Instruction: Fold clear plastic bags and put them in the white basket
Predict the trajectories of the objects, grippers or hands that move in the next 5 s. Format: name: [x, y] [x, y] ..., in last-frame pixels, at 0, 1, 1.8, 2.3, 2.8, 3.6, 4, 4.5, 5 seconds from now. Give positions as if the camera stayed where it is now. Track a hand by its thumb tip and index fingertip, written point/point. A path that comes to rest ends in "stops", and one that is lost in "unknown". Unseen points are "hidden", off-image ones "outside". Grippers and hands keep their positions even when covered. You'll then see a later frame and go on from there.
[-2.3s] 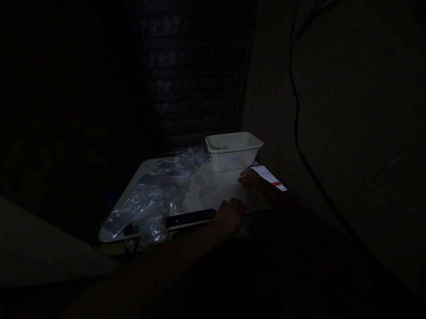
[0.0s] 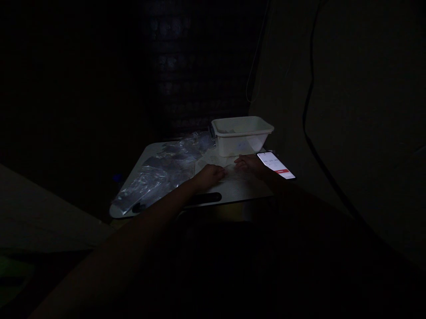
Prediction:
clear plastic bag: [228, 171] [220, 167] [220, 170] [220, 172] [224, 174] [220, 175] stops
left hand: [226, 172]/[222, 182] [211, 172]/[207, 174] [208, 175]/[206, 177] [206, 179]/[205, 181] [217, 176]/[215, 169] [220, 181]/[209, 170] [221, 175]/[219, 166] [218, 176]/[210, 167] [217, 176]/[214, 167]
right hand: [239, 157]/[236, 163] [237, 163]/[236, 167] [233, 169]/[235, 171] [234, 171]/[233, 172] [233, 172]/[231, 165] [226, 175]/[224, 166] [223, 168]/[220, 162] [231, 172]/[225, 166] [226, 168]/[224, 162]

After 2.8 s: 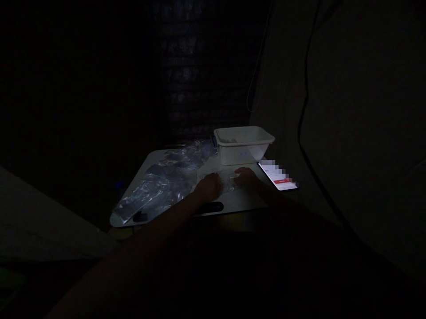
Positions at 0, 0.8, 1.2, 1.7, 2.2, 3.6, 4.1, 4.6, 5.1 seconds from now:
clear plastic bag: [226, 183] [222, 184] [223, 181] [224, 183] [223, 182] [234, 178] [219, 174] [223, 177] [224, 171]
left hand: [219, 184]/[217, 177] [222, 189]/[211, 178] [223, 184]/[221, 175] [220, 185]/[212, 175] [219, 185]/[216, 175] [232, 178]/[233, 180] [209, 159]/[215, 162] [214, 173]/[214, 173] [211, 172]/[214, 169]
right hand: [235, 181]/[233, 174] [228, 183]/[226, 174] [225, 177]/[222, 171] [233, 180]/[227, 174] [228, 177]/[226, 171] [248, 158]/[239, 162] [236, 165]/[232, 169] [237, 172]/[235, 173] [238, 173]/[235, 173]

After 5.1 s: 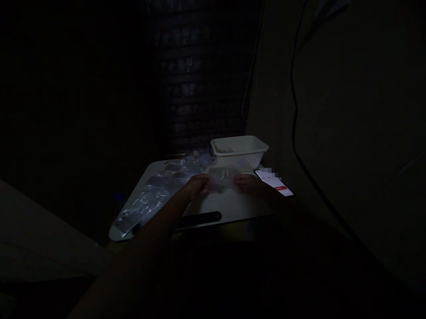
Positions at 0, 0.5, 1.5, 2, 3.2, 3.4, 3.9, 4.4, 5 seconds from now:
clear plastic bag: [222, 180] [224, 191] [220, 197] [224, 194] [225, 191] [225, 189] [219, 186] [221, 177] [221, 181]
left hand: [209, 182]/[212, 179] [208, 182]/[211, 183] [220, 199]/[218, 189] [221, 200]/[218, 189] [219, 196]/[217, 190] [220, 190]/[217, 188] [216, 181]/[216, 183] [217, 180]/[215, 182] [214, 180]/[216, 178]
right hand: [236, 182]/[232, 182] [241, 182]/[236, 177] [219, 196]/[221, 187] [229, 193]/[231, 184] [234, 183]/[234, 185] [231, 181]/[230, 182] [230, 171]/[227, 172] [224, 181]/[228, 182] [227, 187]/[225, 186]

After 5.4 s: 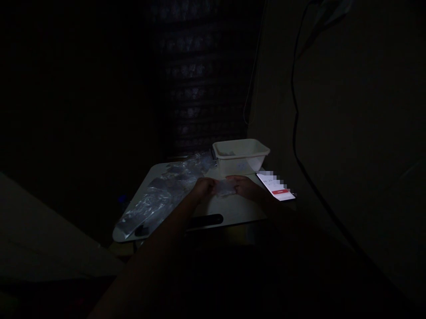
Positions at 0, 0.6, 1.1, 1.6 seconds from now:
clear plastic bag: [224, 187] [223, 190] [221, 196] [222, 199]
left hand: [214, 185]/[218, 183] [213, 184]/[214, 178] [229, 201]/[224, 187] [231, 202]/[225, 188]
right hand: [231, 184]/[226, 180] [231, 186]/[229, 182] [221, 196]/[219, 186] [222, 196]/[220, 188]

